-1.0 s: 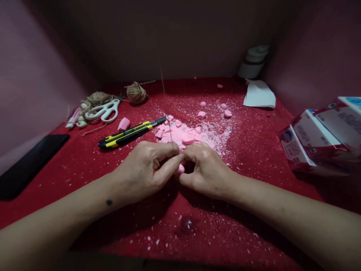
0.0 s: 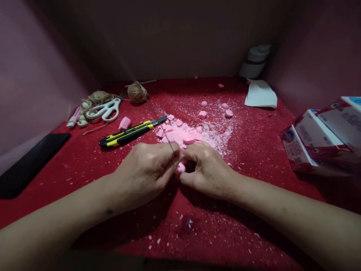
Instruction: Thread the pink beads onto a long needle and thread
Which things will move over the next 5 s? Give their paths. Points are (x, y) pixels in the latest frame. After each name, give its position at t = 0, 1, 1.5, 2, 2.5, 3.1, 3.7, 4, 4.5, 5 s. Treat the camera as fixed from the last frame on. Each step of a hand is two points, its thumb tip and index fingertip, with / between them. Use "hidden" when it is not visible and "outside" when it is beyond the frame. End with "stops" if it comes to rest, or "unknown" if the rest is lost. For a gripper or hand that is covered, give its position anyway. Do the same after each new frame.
long thin needle: (148, 99) (157, 101) (178, 100) (173, 99) (179, 98) (164, 100) (163, 100) (159, 99) (158, 99) (174, 99)
left hand: (178, 160)/(172, 174) (181, 160)/(181, 169) (180, 164)/(178, 173) (181, 163)/(179, 172) (181, 162)/(180, 168) (178, 162)/(175, 168) (180, 166)/(178, 173) (179, 164)/(174, 173) (181, 164)/(176, 176) (183, 163)/(181, 174)

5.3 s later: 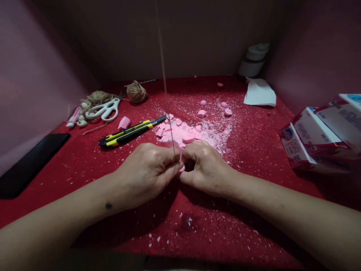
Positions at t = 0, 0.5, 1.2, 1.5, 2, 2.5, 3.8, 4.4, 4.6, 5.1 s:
long thin needle: (167, 98) (173, 99) (166, 98) (173, 98) (179, 98) (168, 100) (123, 108) (136, 97) (134, 95) (120, 95)
left hand: (180, 162)/(176, 173) (181, 162)/(177, 173) (178, 161)/(173, 173) (180, 159)/(176, 169) (183, 162)/(180, 171) (181, 159)/(174, 170) (176, 154)/(174, 168) (179, 157)/(173, 173) (180, 159)/(173, 174) (182, 161)/(180, 174)

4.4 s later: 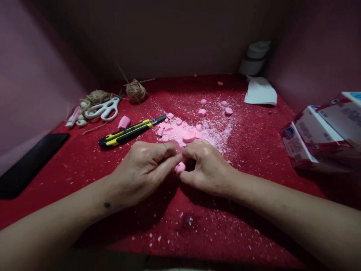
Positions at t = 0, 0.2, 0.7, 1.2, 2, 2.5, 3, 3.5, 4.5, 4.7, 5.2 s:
long thin needle: (135, 96) (134, 94) (119, 94) (117, 104) (116, 109) (114, 100) (114, 102) (119, 98) (141, 97) (122, 97) (121, 99)
left hand: (180, 156)/(174, 173) (180, 158)/(174, 174) (182, 160)/(180, 174) (180, 157)/(177, 172) (179, 155)/(179, 169) (180, 161)/(173, 176) (180, 157)/(173, 173) (181, 161)/(173, 178) stops

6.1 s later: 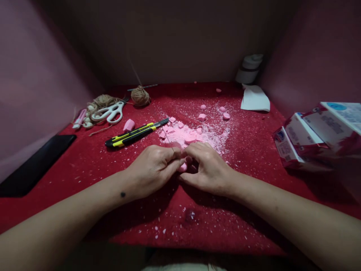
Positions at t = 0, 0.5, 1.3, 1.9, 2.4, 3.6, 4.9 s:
long thin needle: (150, 103) (168, 96) (181, 94) (180, 90) (177, 86) (193, 92) (147, 94)
left hand: (182, 161)/(181, 171) (183, 158)/(186, 161) (179, 153)/(176, 161) (181, 157)/(179, 164) (182, 155)/(180, 164) (180, 161)/(181, 166) (181, 158)/(181, 166)

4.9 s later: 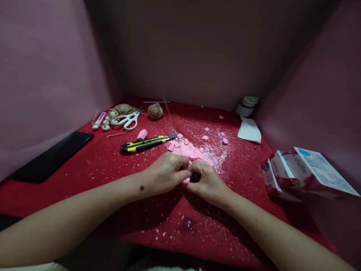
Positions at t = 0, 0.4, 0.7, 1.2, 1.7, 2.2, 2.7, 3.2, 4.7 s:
long thin needle: (170, 117) (190, 115) (204, 120) (204, 119) (205, 121) (205, 122) (198, 124) (202, 123) (186, 125)

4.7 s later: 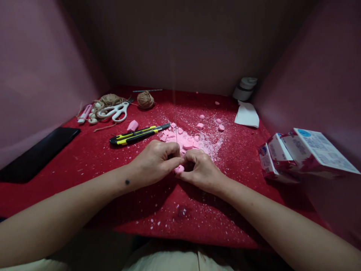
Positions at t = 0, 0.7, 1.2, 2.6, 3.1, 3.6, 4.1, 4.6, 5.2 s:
long thin needle: (175, 111) (192, 114) (170, 109) (174, 109) (184, 109) (170, 110) (184, 110) (166, 112) hidden

